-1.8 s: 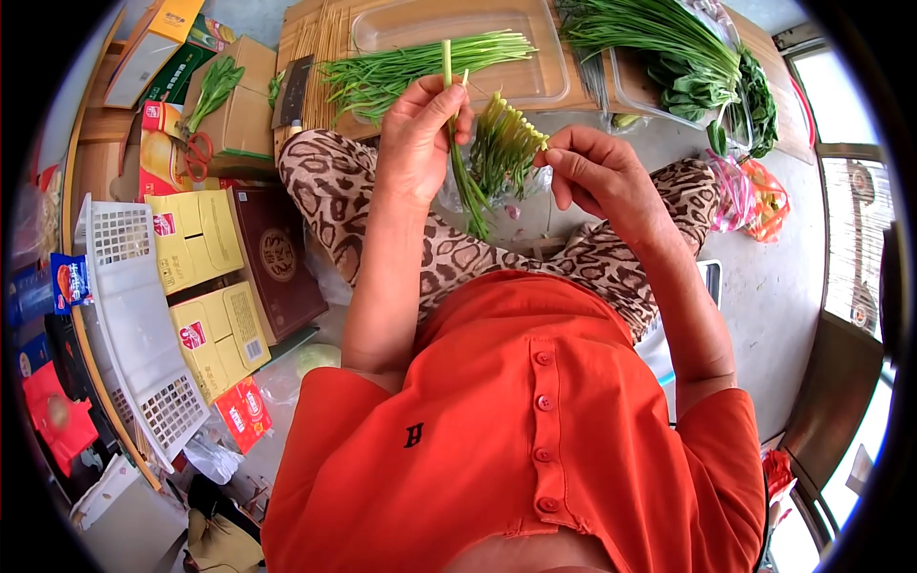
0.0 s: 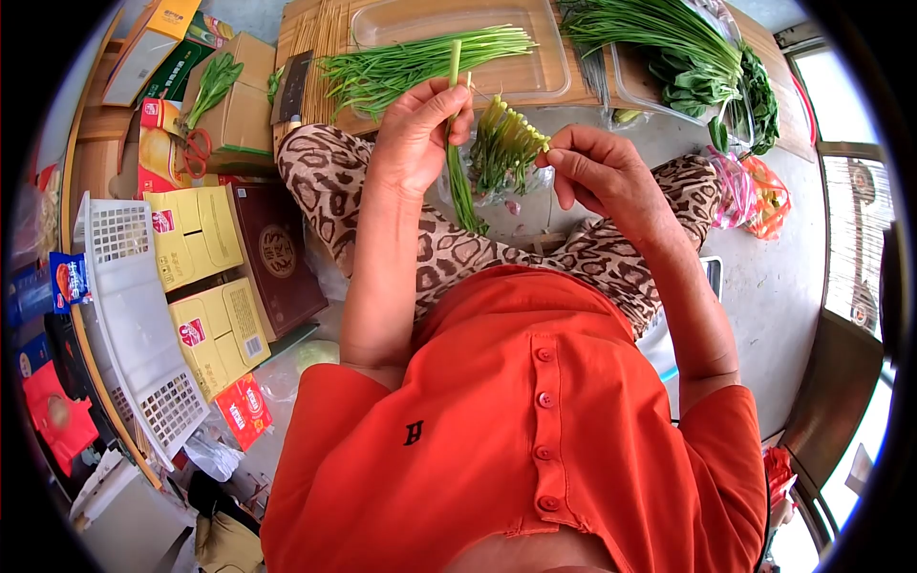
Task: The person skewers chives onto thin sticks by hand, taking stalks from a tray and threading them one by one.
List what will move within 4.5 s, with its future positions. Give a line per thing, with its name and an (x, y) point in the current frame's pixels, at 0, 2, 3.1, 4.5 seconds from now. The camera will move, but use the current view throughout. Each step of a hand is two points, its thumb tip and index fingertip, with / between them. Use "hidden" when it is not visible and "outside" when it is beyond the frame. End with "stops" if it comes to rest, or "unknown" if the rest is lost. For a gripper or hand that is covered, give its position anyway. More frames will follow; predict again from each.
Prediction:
skewer threaded with chives: (507, 138) (512, 126) (512, 131) (524, 130)
small bunch of chive stalks: (453, 148) (451, 142) (482, 136) (489, 140)
left hand: (459, 92)/(464, 87) (464, 79)/(476, 74) (502, 99)/(511, 91) (493, 87)/(487, 80)
right hand: (554, 150)/(545, 167) (561, 144)/(549, 157) (567, 139)/(551, 155) (565, 121)/(582, 108)

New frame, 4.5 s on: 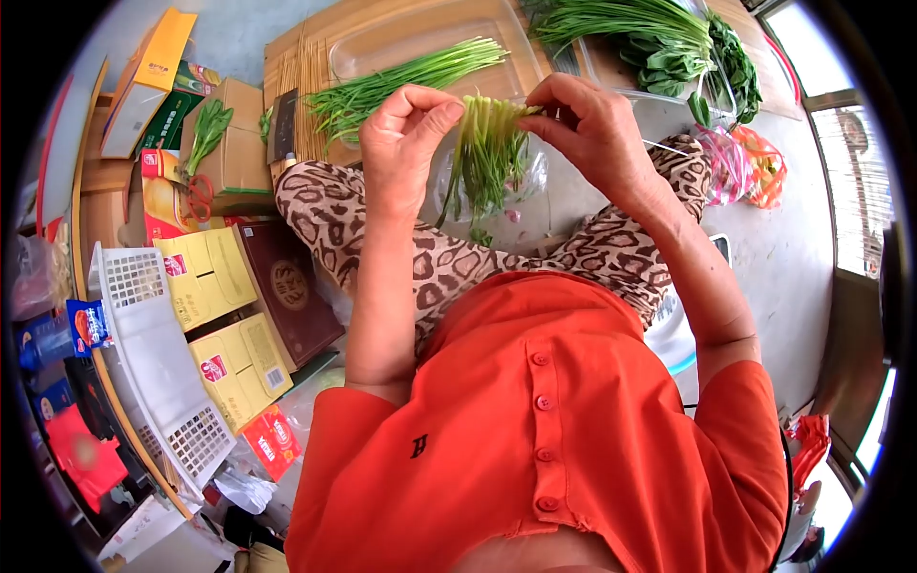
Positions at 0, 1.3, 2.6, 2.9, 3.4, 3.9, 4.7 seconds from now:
skewer threaded with chives: (491, 139) (477, 153) (491, 133) (497, 136) (573, 134) (603, 132) (588, 139)
small bunch of chive stalks: (460, 155) (448, 162) (434, 135) hidden hidden hidden hidden
left hand: (455, 104)/(449, 98) (438, 106)/(435, 105) (430, 96)/(439, 82) (473, 103)/(478, 92) (465, 82)/(467, 75) (481, 69)/(479, 56) (478, 81)/(479, 74)
right hand: (530, 124)/(544, 108) (500, 130)/(515, 108) (558, 133)/(548, 135) (555, 127)/(544, 133) (616, 148)/(606, 150) (626, 156)/(619, 157) (613, 157)/(606, 160)

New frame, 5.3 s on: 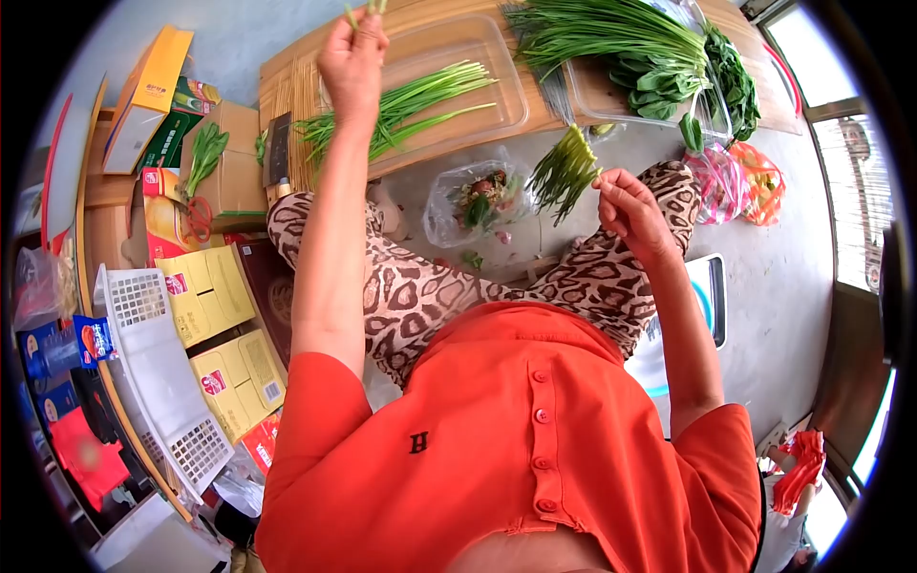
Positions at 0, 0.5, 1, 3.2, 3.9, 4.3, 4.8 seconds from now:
skewer threaded with chives: (567, 165) (492, 145) (440, 190) hidden (449, 197) (448, 201) (451, 187)
small bunch of chive stalks: (367, 64) (406, 186) (392, 199) (396, 209) (385, 213) (385, 214) (405, 219)
left hand: (375, 17)/(380, 15) (383, 109)/(393, 106) (369, 129)/(380, 122) (363, 133)/(383, 128) (367, 140)/(378, 137) (372, 143)/(382, 140) (398, 145)/(413, 140)
right hand: (607, 182)/(598, 186) (558, 178)/(546, 182) (510, 215)/(502, 216) unknown

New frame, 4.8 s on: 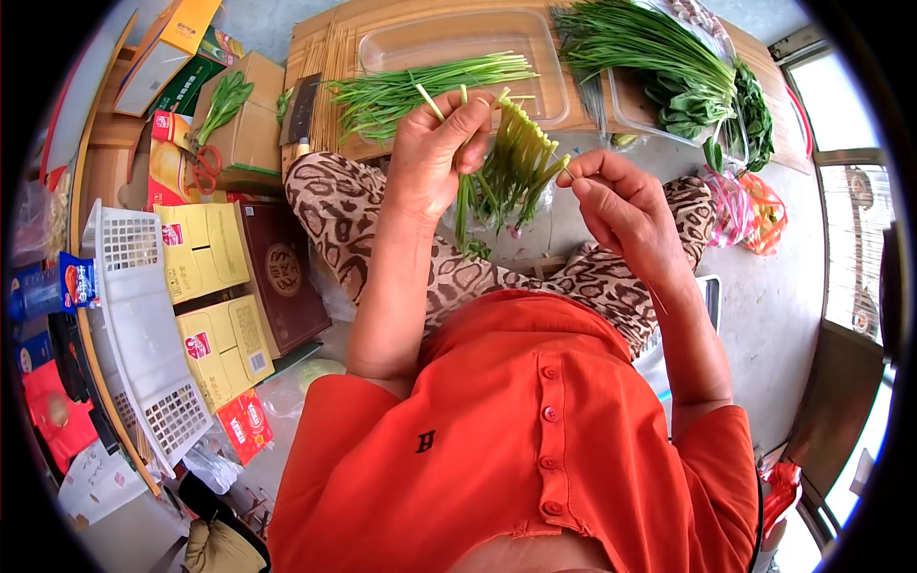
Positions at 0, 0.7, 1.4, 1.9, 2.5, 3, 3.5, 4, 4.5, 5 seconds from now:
small bunch of chive stalks: (466, 179) (457, 164) (456, 164) (448, 163) (452, 170) (441, 111) (438, 155) (448, 158) stops
left hand: (476, 103)/(487, 103) (441, 89)/(458, 84) (441, 92)/(461, 87) (440, 97)/(459, 92) (471, 109)/(489, 107) (430, 84)/(460, 83) (427, 87)/(452, 70) (440, 92)/(448, 85) stops

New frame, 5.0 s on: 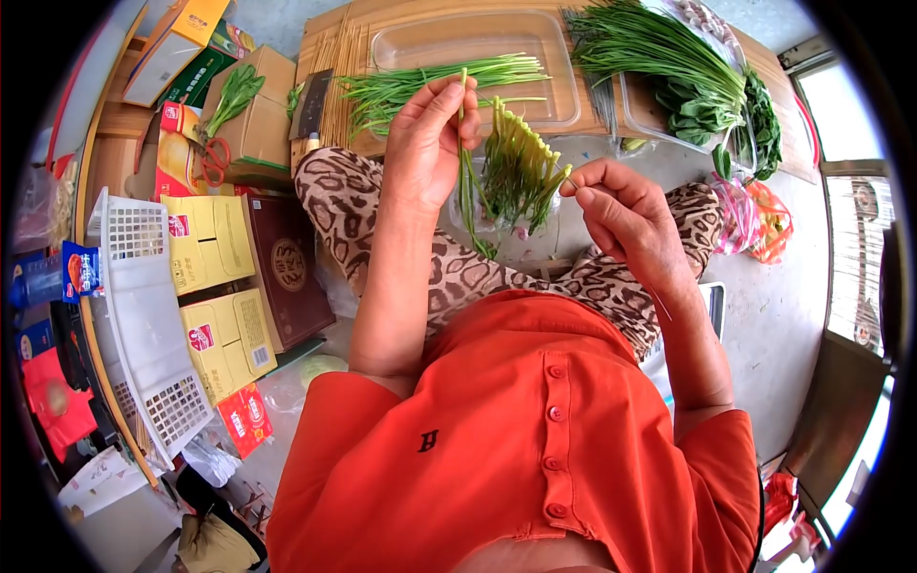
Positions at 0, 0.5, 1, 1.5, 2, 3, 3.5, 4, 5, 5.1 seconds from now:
skewer threaded with chives: (520, 158) (519, 161) (520, 159) (615, 169) (632, 171) (575, 131) (566, 135) (557, 138) (545, 151) (544, 150)
single chive stalk: (489, 102) (489, 102) (489, 102) (489, 102) (528, 95) hidden hidden (833, 107) (603, 92) (581, 110)
left hand: (454, 87)/(470, 84) (448, 92)/(462, 89) (481, 108)/(495, 100) (518, 90)/(517, 85) (525, 107)/(525, 102) (537, 32)/(545, 26) (505, 35)/(518, 30) (505, 38)/(518, 34) (490, 60)/(504, 54) (487, 61)/(499, 52)
right hand: (584, 190)/(568, 195) (585, 195)/(571, 198) (588, 191)/(571, 193) (675, 201)/(660, 202) (691, 206)/(677, 206) (673, 187)/(653, 186) unknown

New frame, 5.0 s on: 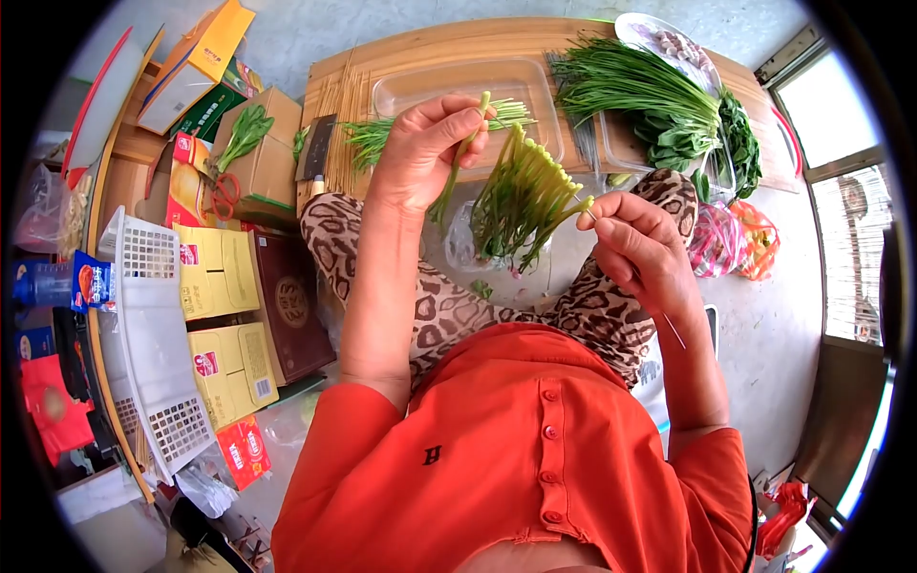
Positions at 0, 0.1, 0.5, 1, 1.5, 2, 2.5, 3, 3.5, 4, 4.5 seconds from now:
skewer threaded with chives: (524, 191) (523, 190) (517, 189) (501, 179) (492, 157) (549, 67) (650, 89) stops
single chive stalk: (456, 163) (453, 165) (442, 174) (442, 196) hidden hidden hidden hidden hidden hidden hidden
left hand: (471, 114)/(483, 108) (468, 115)/(479, 106) (454, 126)/(465, 118) (456, 148)/(468, 131) (478, 115)/(490, 102) (418, 143)/(426, 138) (426, 155)/(432, 151) (433, 164)/(439, 162) (447, 174)/(451, 173) (459, 180)/(464, 179) (469, 181)/(474, 179)
right hand: (604, 218)/(587, 225) (602, 217)/(583, 225) (595, 218)/(575, 228) (573, 202)/(549, 216) (598, 186)/(586, 179) (682, 107)/(671, 100) (716, 117)/(713, 119) (721, 128)/(723, 132) (715, 146)/(718, 131) (711, 133)/(724, 123) (599, 179)/(603, 183)

